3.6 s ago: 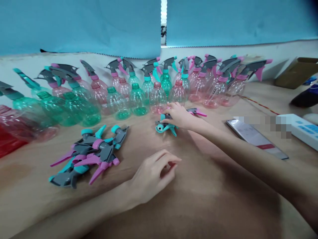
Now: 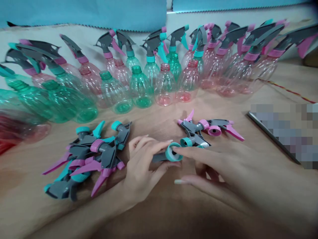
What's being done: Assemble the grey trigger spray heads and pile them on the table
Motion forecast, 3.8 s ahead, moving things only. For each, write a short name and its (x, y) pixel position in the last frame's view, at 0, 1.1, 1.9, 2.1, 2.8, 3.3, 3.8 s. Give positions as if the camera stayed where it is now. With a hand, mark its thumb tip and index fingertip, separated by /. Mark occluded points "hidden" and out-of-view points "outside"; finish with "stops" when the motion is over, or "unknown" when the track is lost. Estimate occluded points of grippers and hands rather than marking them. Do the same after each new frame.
left hand: (174, 156)/(173, 145) (170, 157)/(175, 148) (167, 154)/(171, 147) (166, 154)/(170, 148) (167, 156)/(175, 151) (169, 156)/(175, 150) (171, 156)/(176, 146)

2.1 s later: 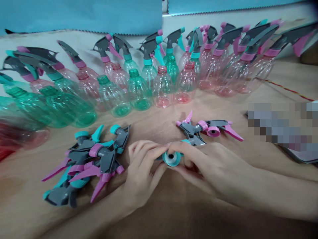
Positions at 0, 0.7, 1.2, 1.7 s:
left hand: (165, 157)/(169, 151) (166, 159)/(174, 154) (168, 159)/(174, 153) (170, 160)/(175, 149)
right hand: (178, 163)/(171, 158) (181, 166)/(175, 166) (177, 180)/(183, 170) (185, 162)/(186, 166)

